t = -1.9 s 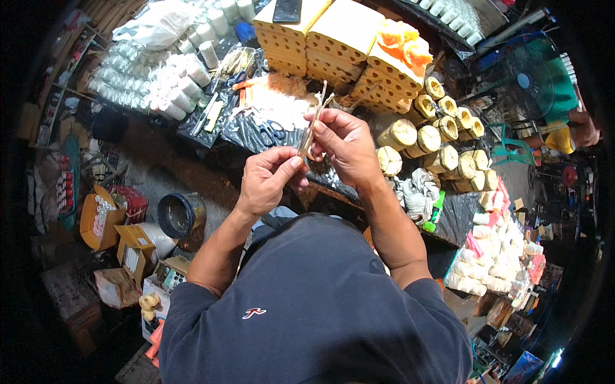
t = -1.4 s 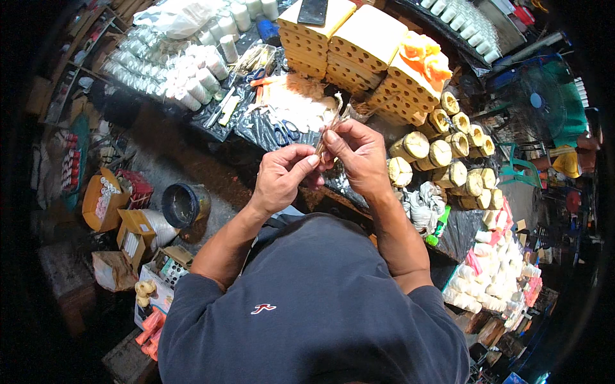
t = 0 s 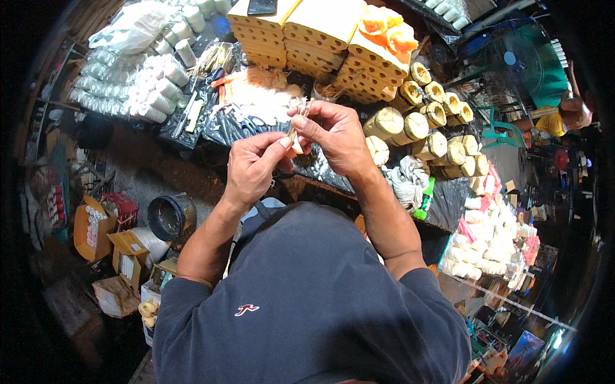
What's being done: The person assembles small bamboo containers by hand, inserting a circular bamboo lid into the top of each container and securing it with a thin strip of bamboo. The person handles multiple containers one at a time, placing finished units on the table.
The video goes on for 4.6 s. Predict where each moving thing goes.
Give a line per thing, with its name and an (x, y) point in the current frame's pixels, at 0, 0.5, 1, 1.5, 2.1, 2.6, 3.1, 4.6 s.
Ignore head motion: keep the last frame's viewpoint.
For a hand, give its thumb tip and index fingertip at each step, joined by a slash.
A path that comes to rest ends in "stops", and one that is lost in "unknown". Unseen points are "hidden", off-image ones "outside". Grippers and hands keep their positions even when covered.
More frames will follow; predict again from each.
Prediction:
small bunch of thin pale strips: (297, 127) (348, 167) (335, 162) (352, 165) (361, 180) (357, 169) (357, 169) (348, 170)
bamboo container with black bands: (377, 151) (377, 151) (371, 153) (354, 162) (361, 162) stops
left hand: (284, 141)/(294, 142) (318, 182)/(321, 185) (311, 178)/(312, 182) (338, 171)/(332, 177) (351, 183)/(346, 188) (335, 171)/(333, 175) (334, 169)/(330, 175) (333, 170)/(329, 173)
right hand: (293, 119)/(288, 118) (373, 149)/(371, 147) (357, 161)/(385, 142) (369, 159)/(366, 161) (374, 172)/(369, 175) (375, 163)/(376, 169) (389, 165)/(387, 170) (358, 172)/(358, 164)

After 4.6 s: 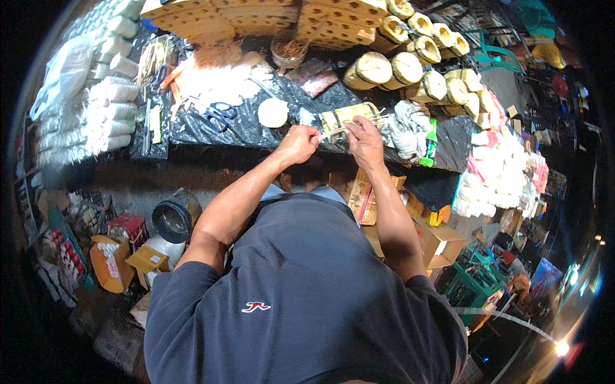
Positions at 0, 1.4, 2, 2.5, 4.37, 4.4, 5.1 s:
small bunch of thin pale strips: (336, 132) (225, 127) (232, 126) (231, 132) (336, 227) (336, 229) hidden
blue-handled scissors: (215, 114) (240, 155) (241, 155) (244, 159) (310, 96) stops
left hand: (320, 136)/(316, 139) (223, 138)/(227, 137) (227, 137)/(229, 135) (232, 139)/(232, 137) (212, 14)/outside (200, 4)/outside (197, 0)/outside
right hand: (348, 132)/(346, 123) (246, 173)/(248, 161) (239, 170)/(244, 161) (239, 171)/(247, 166) (340, 223)/(332, 225) (340, 227)/(333, 229) (327, 228)/(322, 234)

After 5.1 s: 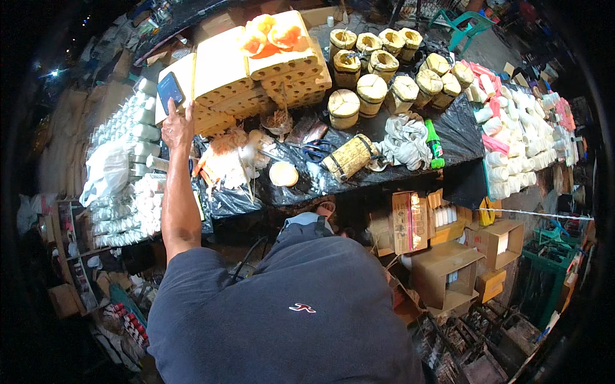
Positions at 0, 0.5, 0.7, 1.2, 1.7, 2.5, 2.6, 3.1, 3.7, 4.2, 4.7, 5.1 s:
left hand: (193, 103)/(171, 101) (193, 103)/(164, 101) (191, 104)/(165, 98) (190, 105)/(172, 106) (224, 122)/(217, 120) (197, 108)/(168, 105) (197, 105)/(168, 102) (197, 107)/(169, 103) (200, 108)/(179, 106) (203, 119)/(188, 109) (190, 102)/(175, 94) (189, 105)/(170, 98)

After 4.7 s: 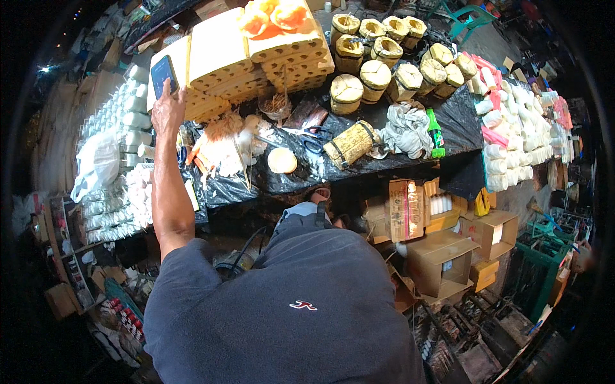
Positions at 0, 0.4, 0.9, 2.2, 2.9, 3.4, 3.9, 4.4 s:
small bunch of thin pale strips: hidden hidden (363, 240) (258, 121) (259, 167) (256, 173) (255, 142) hidden
single thin pale strip: hidden hidden hidden hidden hidden hidden (267, 187) (352, 166)
left hand: (183, 87)/(167, 79) (182, 90)/(162, 84) (316, 196)/(320, 185) (181, 207)/(181, 206) (210, 186)/(200, 175) (255, 173)/(260, 174) (253, 154)/(256, 155) (288, 161)/(286, 143)
right hand: (374, 257)/(368, 259) (377, 258)/(370, 257) (377, 232)/(373, 232) (251, 134)/(253, 133) (256, 171)/(262, 157) (253, 187)/(252, 188) (266, 177)/(265, 178) (345, 170)/(342, 172)

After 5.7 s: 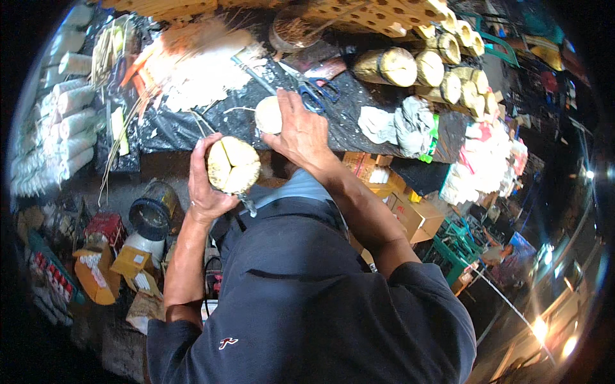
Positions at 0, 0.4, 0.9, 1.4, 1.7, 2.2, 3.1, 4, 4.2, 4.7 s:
bamboo container with black bands: (234, 166) (269, 143) (343, 152) (342, 146) (348, 143) stops
round cream-colored wax piece: (271, 114) (338, 122) (366, 95) stops
single thin pale strip: hidden hidden hidden hidden (405, 175) (378, 173) (366, 157) hidden hidden hidden
left hand: (250, 178)/(200, 137) (280, 160)/(254, 109) (328, 166)/(350, 123) (326, 171)/(351, 117) (326, 179)/(344, 118) (338, 171)/(353, 130) (351, 158)/(362, 131) (345, 168)/(357, 123) (343, 173)/(358, 121) (328, 169)/(358, 118)
right hand: (266, 137)/(281, 91) (325, 134)/(354, 110) (347, 107)/(378, 93) (417, 160)/(416, 160) (387, 159)/(393, 156) (365, 156)/(369, 152) (368, 156)/(371, 150) (363, 158)/(366, 151) (373, 164)/(376, 159) (368, 158)/(370, 153)

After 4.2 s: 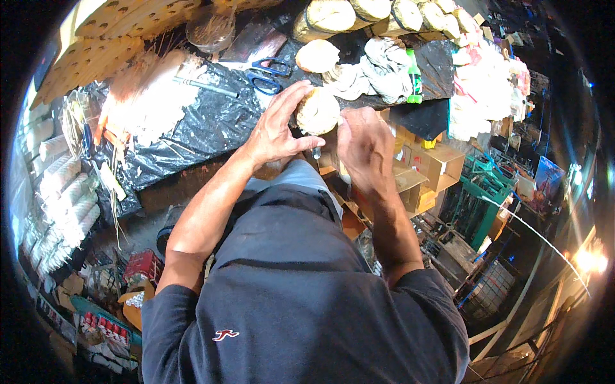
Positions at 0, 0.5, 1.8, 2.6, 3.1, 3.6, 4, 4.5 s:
bamboo container with black bands: (316, 111) (315, 111) (301, 140) (278, 113) (292, 126) (289, 128) (292, 125) (272, 122)
left hand: (319, 144)/(310, 85) (305, 144)/(311, 82) (298, 145)/(287, 98) (232, 86)/(265, 72) (300, 150)/(255, 100) (293, 171)/(260, 113) (290, 170)/(252, 93) (255, 123)/(232, 91)
right hand: (342, 123)/(344, 117) (334, 119)/(334, 114) (336, 112)/(345, 88) (303, 144)/(313, 131) (307, 144)/(309, 120) (298, 151)/(297, 138) (297, 153)/(297, 140) (298, 145)/(295, 125)

